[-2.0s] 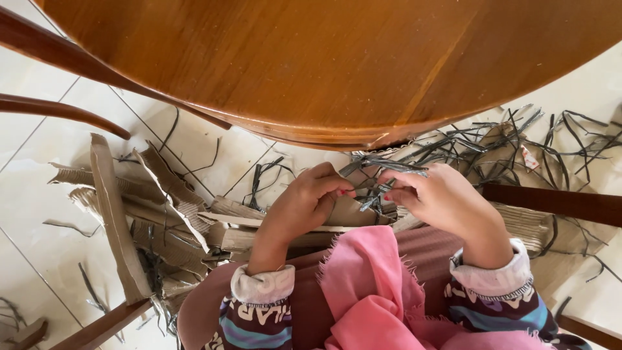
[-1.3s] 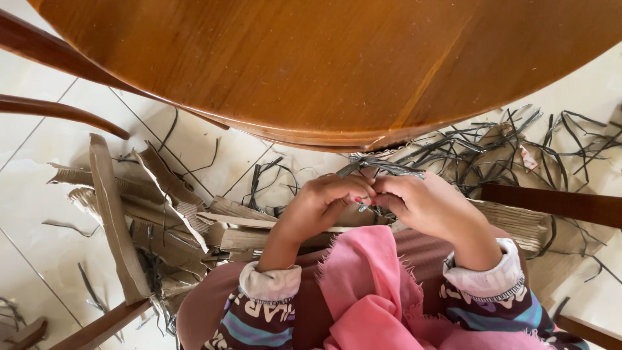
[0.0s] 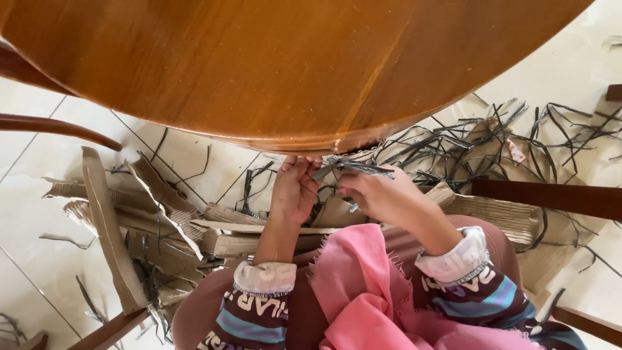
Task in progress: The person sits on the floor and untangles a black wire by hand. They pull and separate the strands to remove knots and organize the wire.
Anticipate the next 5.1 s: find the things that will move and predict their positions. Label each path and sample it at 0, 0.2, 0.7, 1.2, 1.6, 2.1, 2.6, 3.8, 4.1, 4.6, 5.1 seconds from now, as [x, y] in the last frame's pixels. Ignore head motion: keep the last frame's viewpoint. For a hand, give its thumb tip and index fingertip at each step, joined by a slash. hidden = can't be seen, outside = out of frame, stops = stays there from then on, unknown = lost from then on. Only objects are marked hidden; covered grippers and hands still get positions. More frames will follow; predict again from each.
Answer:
knotted bundle of black wire strands: [350, 172] [353, 170] [362, 169] [363, 167] [362, 168] [360, 168] stops
left hand: [304, 156]/[303, 156] [330, 166]/[328, 166] [321, 154]/[332, 159] stops
right hand: [346, 193]/[350, 195] [371, 182]/[366, 188] [360, 190]/[359, 190] [391, 171]/[391, 171] [387, 156]/[405, 170] [388, 153]/[405, 168] [383, 173]/[397, 172] [380, 174]/[384, 175] [379, 172]/[384, 177] [375, 174]/[377, 178] [375, 174]/[373, 178]

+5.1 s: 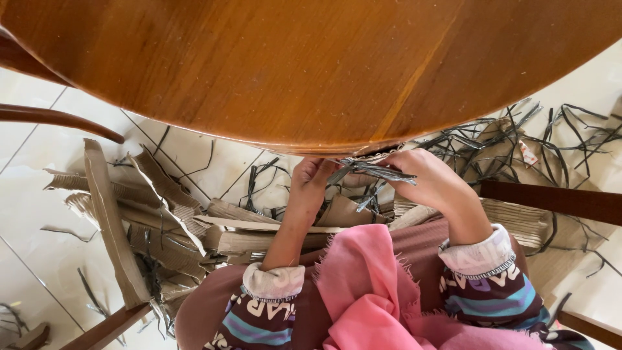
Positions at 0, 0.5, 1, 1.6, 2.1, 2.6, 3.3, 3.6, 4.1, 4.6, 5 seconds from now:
knotted bundle of black wire strands: [366, 172] [368, 171] [368, 171] [366, 172] [352, 177] [351, 177] [362, 175] [360, 175] stops
left hand: [331, 154]/[342, 158] [332, 154]/[342, 156] [329, 152]/[336, 161] [340, 164]/[344, 173] [326, 162]/[329, 167] [314, 154]/[317, 161] [347, 177]/[348, 168] [349, 175]/[346, 175] [348, 176]/[347, 175] [348, 179]/[345, 177] [341, 183]/[346, 178]
right hand: [384, 175]/[381, 179] [384, 177]/[379, 177] [377, 187]/[372, 192] [377, 186]/[384, 195] [327, 215]/[349, 217] [364, 200]/[385, 202] [380, 191]/[397, 192] [377, 191]/[400, 191] [368, 194]/[397, 197] [349, 220]/[350, 218] [376, 190]/[368, 179]

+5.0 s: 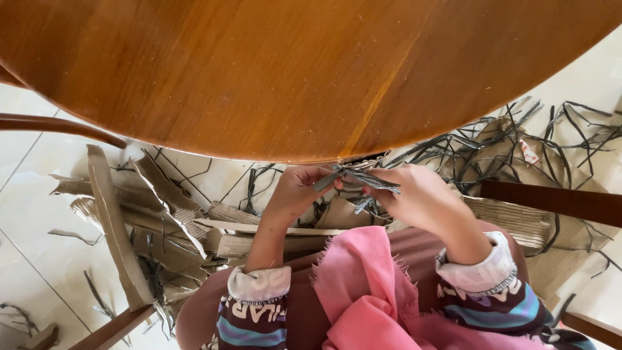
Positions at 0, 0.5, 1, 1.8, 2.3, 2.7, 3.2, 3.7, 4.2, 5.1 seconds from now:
right hand: [373, 189]/[365, 179] [352, 197]/[357, 195] [341, 191]/[342, 196] [342, 181]/[347, 181] [339, 187]/[340, 181] [339, 189]/[341, 181] [344, 189]/[342, 185] [351, 182]/[346, 188] [347, 185]/[344, 188] [361, 200]/[343, 197]

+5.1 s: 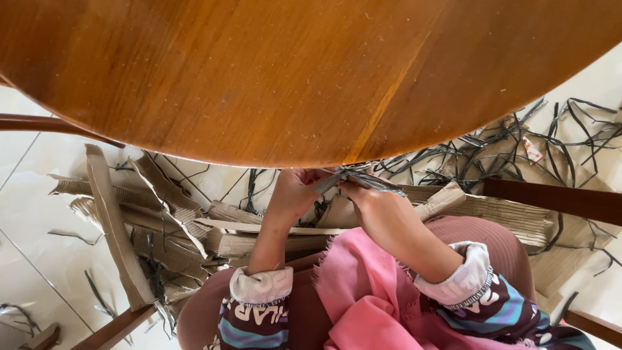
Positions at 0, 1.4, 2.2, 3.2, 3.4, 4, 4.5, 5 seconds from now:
left hand: [341, 176]/[341, 172] [340, 171]/[336, 173] [340, 186]/[337, 173] [340, 188]/[336, 178] [340, 187]/[336, 177] stops
right hand: [362, 199]/[344, 196] [349, 204]/[342, 186] [345, 202]/[337, 192] [344, 206]/[337, 193] [343, 207]/[338, 196] stops

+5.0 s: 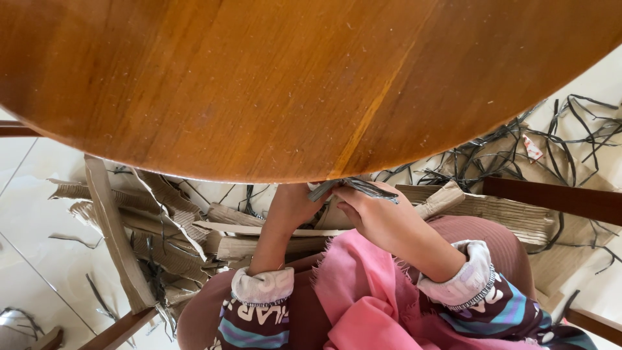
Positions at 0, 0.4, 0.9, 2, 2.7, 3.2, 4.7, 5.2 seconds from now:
left hand: [344, 185]/[336, 180] [342, 184]/[335, 181] [341, 188]/[342, 186] [359, 187]/[345, 194] [350, 182]/[338, 192] [345, 176]/[338, 184] [336, 178]/[332, 175] [333, 185]/[332, 180]
right hand: [339, 205]/[341, 202] [347, 201]/[343, 201] [347, 199]/[345, 200] [354, 191]/[360, 190] [343, 186]/[350, 188] [344, 175]/[353, 183] [348, 185]/[351, 188] [357, 190]/[355, 192]

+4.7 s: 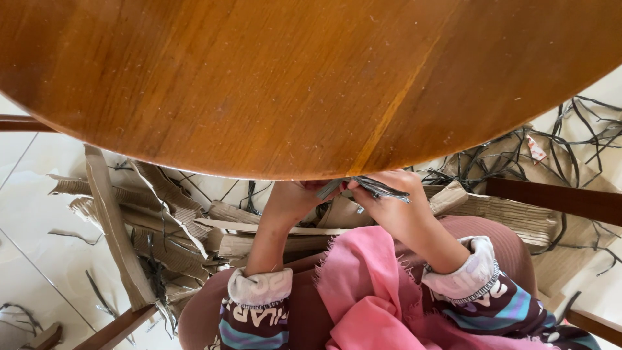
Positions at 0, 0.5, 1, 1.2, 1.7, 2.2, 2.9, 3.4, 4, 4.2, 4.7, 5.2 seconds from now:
single black wire strand: hidden hidden hidden hidden hidden hidden hidden hidden [430, 155] [369, 197] [371, 192] [401, 163]
left hand: [337, 177]/[333, 175] [335, 184]/[333, 179] [338, 163]/[336, 157] [343, 155]/[342, 147] [328, 166]/[329, 156] [332, 200]/[331, 180] [340, 211]/[345, 200] [342, 206]/[353, 188] [376, 202]/[377, 205] [365, 216]/[376, 188] [337, 194]/[342, 204] [330, 194]/[337, 181]
right hand: [350, 184]/[353, 187] [359, 189]/[356, 192] [361, 192]/[369, 190] [375, 197]/[377, 192] [411, 193]/[405, 185] [397, 180]/[396, 174] [409, 157]/[403, 151] [403, 155]/[396, 142] [434, 164]/[424, 176] [383, 207]/[389, 210] [413, 186]/[395, 184] [462, 121]/[478, 143]

